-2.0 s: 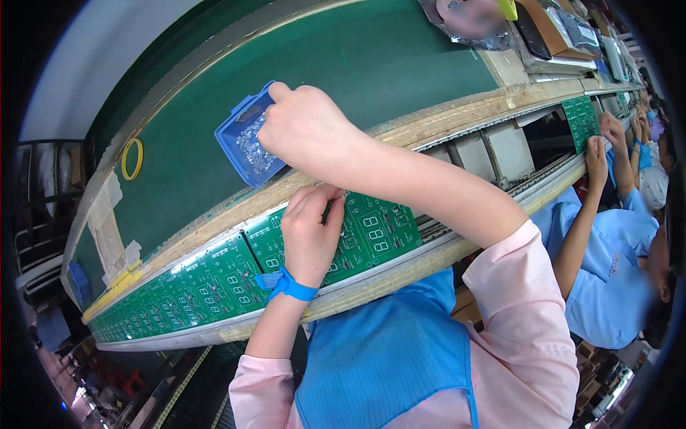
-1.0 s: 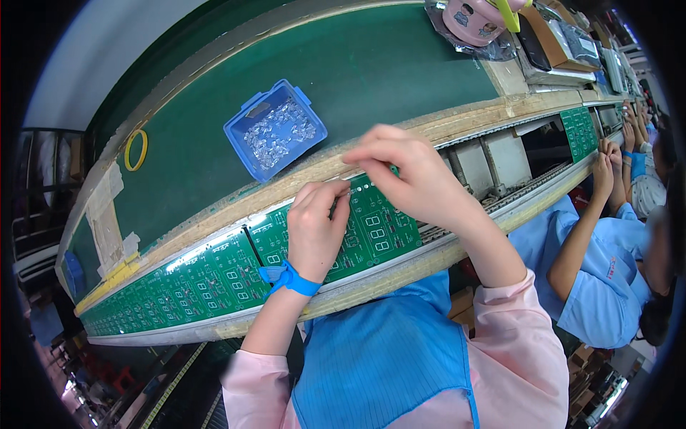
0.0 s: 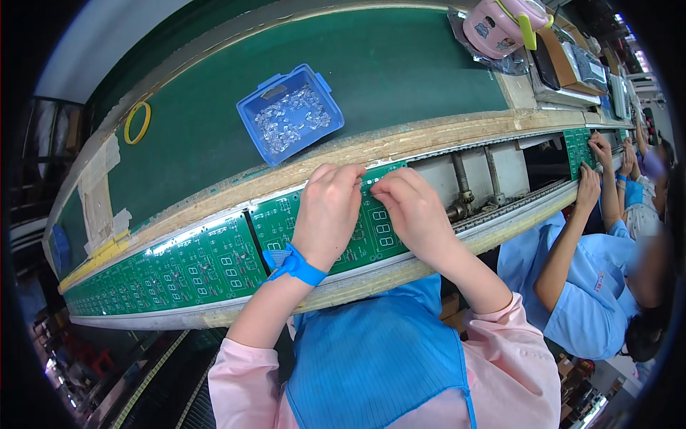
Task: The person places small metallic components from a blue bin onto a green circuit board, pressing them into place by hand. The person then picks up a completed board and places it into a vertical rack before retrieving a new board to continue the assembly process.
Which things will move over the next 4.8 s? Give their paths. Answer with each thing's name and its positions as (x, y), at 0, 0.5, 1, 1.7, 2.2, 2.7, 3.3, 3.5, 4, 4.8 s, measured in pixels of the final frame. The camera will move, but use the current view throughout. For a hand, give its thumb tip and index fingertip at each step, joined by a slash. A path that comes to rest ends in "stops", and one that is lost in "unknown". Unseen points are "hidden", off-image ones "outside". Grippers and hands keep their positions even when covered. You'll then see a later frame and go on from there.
small clear LED with metal leads: (371, 190) (364, 187) (363, 185) hidden hidden hidden hidden hidden (371, 277) (386, 238)
left hand: (357, 185)/(361, 171) (356, 187)/(358, 172) (356, 187)/(358, 172) (340, 195)/(340, 177) (314, 228)/(318, 215) (278, 258)/(276, 256) (294, 263)/(298, 258) (315, 259)/(320, 250) (353, 287)/(359, 274) (348, 283)/(348, 272)
right hand: (382, 196)/(379, 189) (379, 204)/(372, 189) (377, 207)/(373, 195) (380, 196)/(374, 186) (357, 217)/(361, 209) (307, 303)/(308, 296) (331, 285)/(325, 277) (375, 260)/(363, 252) (378, 283)/(368, 270) (394, 242)/(411, 238)

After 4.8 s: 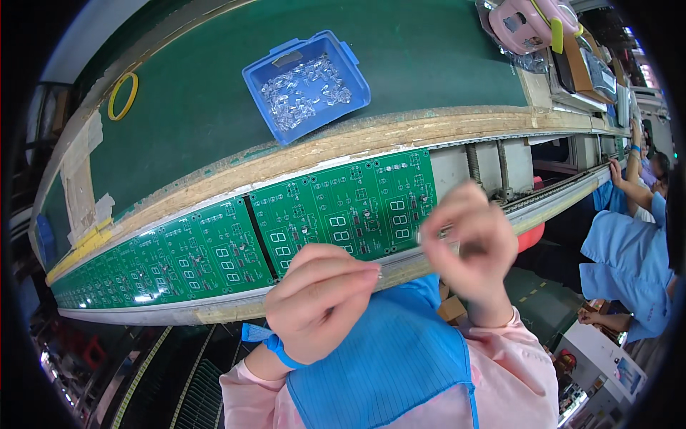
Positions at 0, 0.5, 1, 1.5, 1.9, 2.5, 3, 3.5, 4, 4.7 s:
small clear LED with metal leads: (419, 237) (392, 181) (393, 181) (391, 182) (391, 181) (387, 181) stops
small clear LED with metal leads: (379, 272) (355, 230) (358, 230) (359, 231) (359, 228) (357, 228) (362, 222) (377, 170) stops
left hand: (368, 283)/(374, 273) (352, 239)/(352, 228) (355, 240)/(357, 229) (357, 240)/(358, 229) (356, 239)/(356, 227) (354, 237)/(357, 227) (348, 233)/(353, 218) (354, 183)/(361, 169) (354, 183)/(362, 170) (355, 184)/(368, 168)
right hand: (421, 239)/(443, 237) (401, 185)/(415, 181) (402, 185)/(414, 183) (400, 187)/(407, 181) (402, 187)/(407, 181) (400, 186)/(399, 180) (401, 213)/(408, 203) (392, 252)/(391, 235) (391, 253)/(394, 238) (386, 247)/(386, 234)

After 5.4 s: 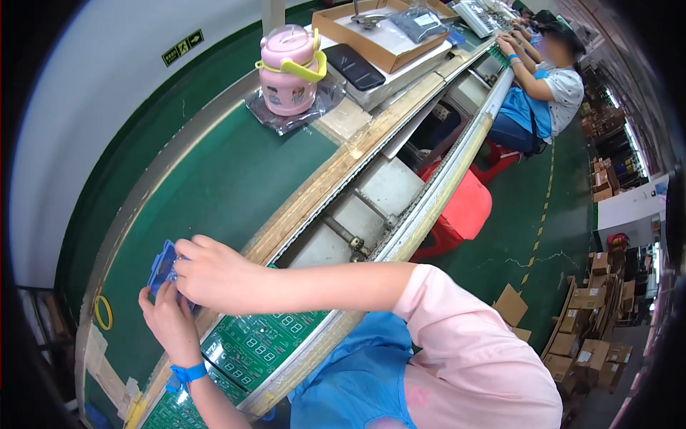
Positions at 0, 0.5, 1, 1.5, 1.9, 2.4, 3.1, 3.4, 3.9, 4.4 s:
left hand: (178, 299)/(173, 286) (183, 303)/(179, 297) (175, 295)/(171, 292) (208, 334)/(203, 319) (245, 343)/(240, 334) (242, 343)/(234, 335) (240, 342)/(229, 334) (241, 342)/(231, 335) (239, 340)/(228, 332) (238, 342)/(225, 332)
right hand: (203, 296)/(201, 289) (195, 283)/(198, 277) (192, 296)/(188, 293) (257, 320)/(249, 315) (268, 321)/(257, 318) (263, 323)/(248, 317) (253, 309)/(237, 305) (254, 308)/(238, 305) (247, 328)/(238, 323) (245, 325)/(236, 321)

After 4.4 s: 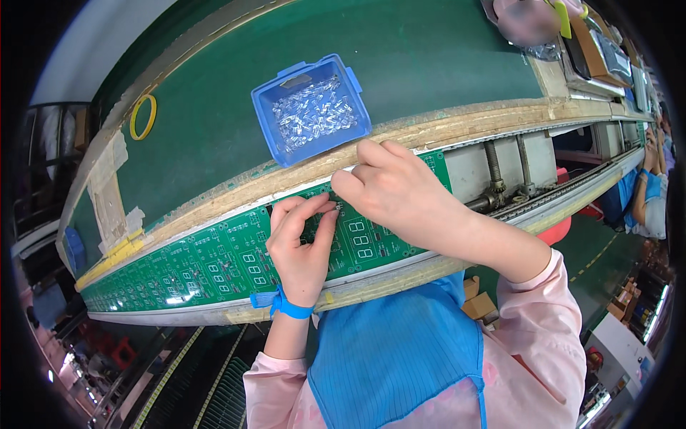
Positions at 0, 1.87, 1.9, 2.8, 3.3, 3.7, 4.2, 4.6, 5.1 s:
green circuit board panel: (359, 220) (359, 220) (359, 220) (359, 220) (359, 220) (359, 220) (396, 204) (401, 209) (396, 211)
small clear LED with metal leads: (338, 207) (333, 193) (333, 192) (341, 192) (347, 188) hidden hidden hidden hidden
small clear LED with metal leads: hidden hidden hidden hidden hidden hidden hidden (453, 235) (447, 215)
left hand: (331, 214)/(326, 195) (324, 202)/(323, 191) (324, 201)/(322, 190) (328, 200)/(334, 190) (333, 196)/(348, 179) (339, 195)/(350, 175) (343, 176)/(352, 152) (315, 122)/(314, 114) (310, 118)/(314, 113)
right hand: (364, 199)/(363, 190) (300, 125)/(303, 122) (301, 124)/(304, 119) (418, 249)/(414, 239) (417, 246)/(415, 236) (417, 246)/(415, 236) (448, 229)/(451, 219) (460, 233)/(453, 219) (447, 220)/(442, 208)

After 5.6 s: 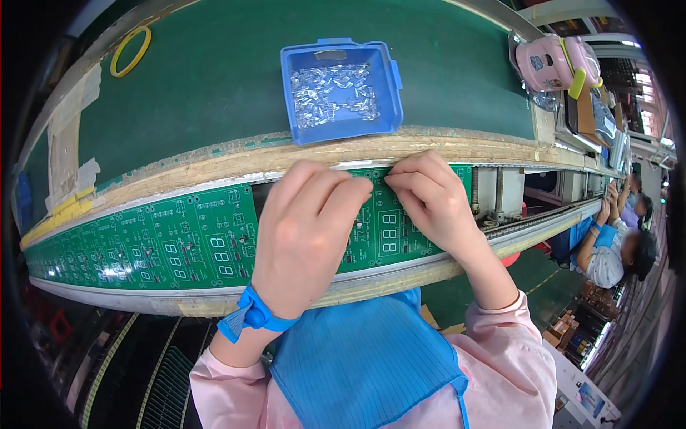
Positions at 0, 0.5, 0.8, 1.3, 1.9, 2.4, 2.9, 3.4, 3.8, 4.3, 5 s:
green circuit board panel: (388, 217) (388, 217) (388, 217) (388, 217) (388, 217) (388, 217) (388, 217) (388, 217) (388, 217) (388, 217) (430, 210)
small clear LED with metal leads: hidden hidden hidden (365, 201) (360, 203) (357, 198) hidden hidden hidden (368, 179) hidden
small clear LED with metal leads: hidden hidden hidden hidden hidden hidden hidden hidden hidden (423, 218) (457, 235)
left hand: (357, 197)/(361, 182) (350, 213)/(354, 198) (344, 213)/(355, 194) (346, 213)/(357, 198) (352, 211)/(357, 197) (348, 203)/(354, 191) (339, 189)/(339, 180) (336, 183)/(332, 165) (340, 186)/(342, 170) (361, 192)/(367, 170) (367, 146)/(363, 130)
right hand: (399, 187)/(394, 177) (400, 183)/(399, 147) (400, 183)/(399, 147) (399, 189)/(386, 152) (339, 110)/(345, 109) (317, 106)/(318, 102) (305, 106)/(301, 93) (297, 96)/(298, 84) (383, 127)/(389, 110) (430, 227)/(430, 218) (458, 237)/(452, 224)

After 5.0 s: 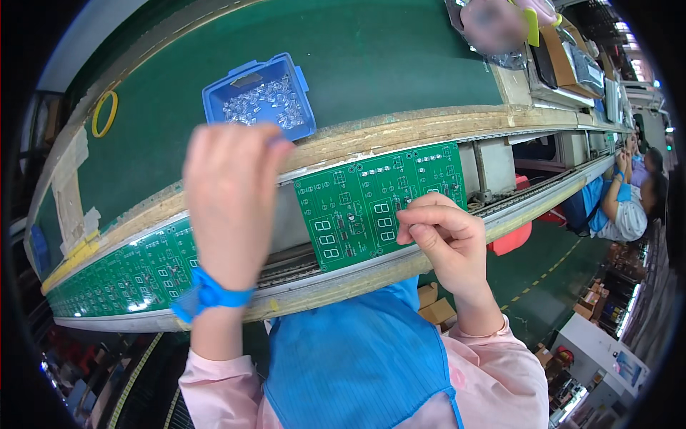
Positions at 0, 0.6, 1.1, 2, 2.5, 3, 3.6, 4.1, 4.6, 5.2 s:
small clear LED with metal leads: (407, 227) (403, 258) (409, 239) (376, 180) (369, 181) hidden hidden hidden hidden hidden
small clear LED with metal leads: hidden hidden hidden (313, 227) (312, 228) (310, 221) hidden hidden hidden (332, 183)
left hand: (289, 157)/(278, 144) (247, 122)/(248, 119) (253, 158)/(249, 146) (312, 235)/(311, 226) (310, 233)/(310, 226) (307, 229)/(301, 219) (304, 197)/(300, 178) (310, 197)/(305, 181) (328, 196)/(329, 176) (252, 139)/(247, 134)
right hand: (411, 228)/(397, 216) (404, 259)/(408, 248) (401, 241)/(404, 229) (391, 190)/(385, 180) (388, 198)/(377, 181) (296, 135)/(296, 124) (240, 137)/(237, 129) (239, 139)/(232, 128) (228, 129)/(224, 121) (349, 167)/(336, 163)

